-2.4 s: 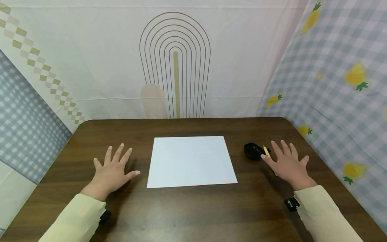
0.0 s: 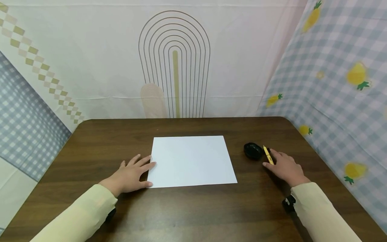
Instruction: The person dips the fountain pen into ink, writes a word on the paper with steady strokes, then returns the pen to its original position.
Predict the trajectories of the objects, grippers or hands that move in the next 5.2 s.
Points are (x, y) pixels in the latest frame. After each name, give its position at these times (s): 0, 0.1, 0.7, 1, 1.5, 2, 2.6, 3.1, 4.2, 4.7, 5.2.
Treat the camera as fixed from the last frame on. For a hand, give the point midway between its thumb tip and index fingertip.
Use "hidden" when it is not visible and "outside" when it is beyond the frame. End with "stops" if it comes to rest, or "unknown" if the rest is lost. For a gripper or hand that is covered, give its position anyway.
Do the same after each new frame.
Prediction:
yellow fountain pen: (270, 159) (270, 159) (270, 159) (270, 160) (271, 160) (271, 157) (271, 153) (271, 153) (267, 153) stops
right hand: (268, 156) (268, 157) (271, 161) (271, 162) (273, 162) (275, 161) (275, 157) (274, 155) (269, 153) stops

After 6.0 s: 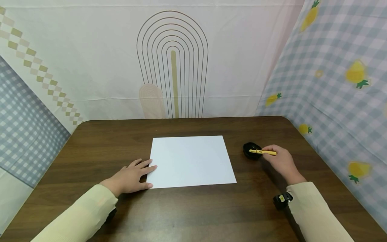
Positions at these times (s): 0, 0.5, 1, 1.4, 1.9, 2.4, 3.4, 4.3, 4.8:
yellow fountain pen: (263, 152) (265, 148) (263, 145) (259, 143) (254, 142) (246, 141) (232, 141) (221, 140) (216, 142)
right hand: (264, 152) (266, 147) (263, 145) (261, 142) (255, 140) (248, 140) (234, 140) (223, 139) (218, 140)

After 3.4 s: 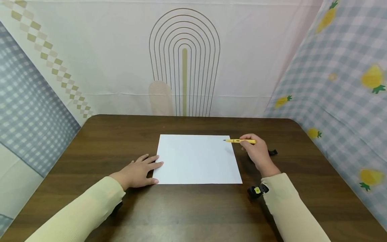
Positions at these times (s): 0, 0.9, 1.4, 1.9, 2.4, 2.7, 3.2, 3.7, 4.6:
yellow fountain pen: (239, 141) (229, 139) (224, 141) (219, 142) (214, 142) (211, 142) (206, 142) (201, 142) (196, 143)
right hand: (242, 140) (231, 139) (226, 140) (221, 142) (215, 142) (212, 142) (208, 141) (202, 141) (198, 142)

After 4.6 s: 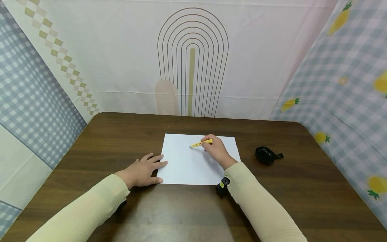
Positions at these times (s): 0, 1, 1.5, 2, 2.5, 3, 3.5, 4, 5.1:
yellow fountain pen: (201, 143) (203, 144) (206, 143) (209, 144) (213, 144) (217, 144) (220, 145) (224, 144) (230, 145)
right hand: (203, 143) (204, 142) (208, 142) (211, 142) (215, 143) (219, 143) (223, 143) (226, 143) (232, 143)

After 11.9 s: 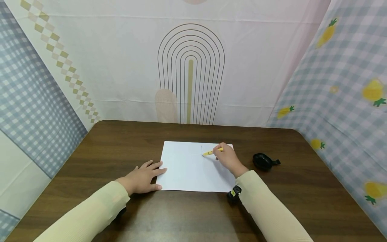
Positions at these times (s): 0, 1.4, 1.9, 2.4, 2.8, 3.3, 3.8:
yellow fountain pen: (213, 152) (212, 156) (212, 157) (212, 159) (211, 159) (211, 161) (210, 163)
right hand: (215, 151) (214, 154) (214, 156) (213, 157) (213, 158) (213, 160) (212, 162)

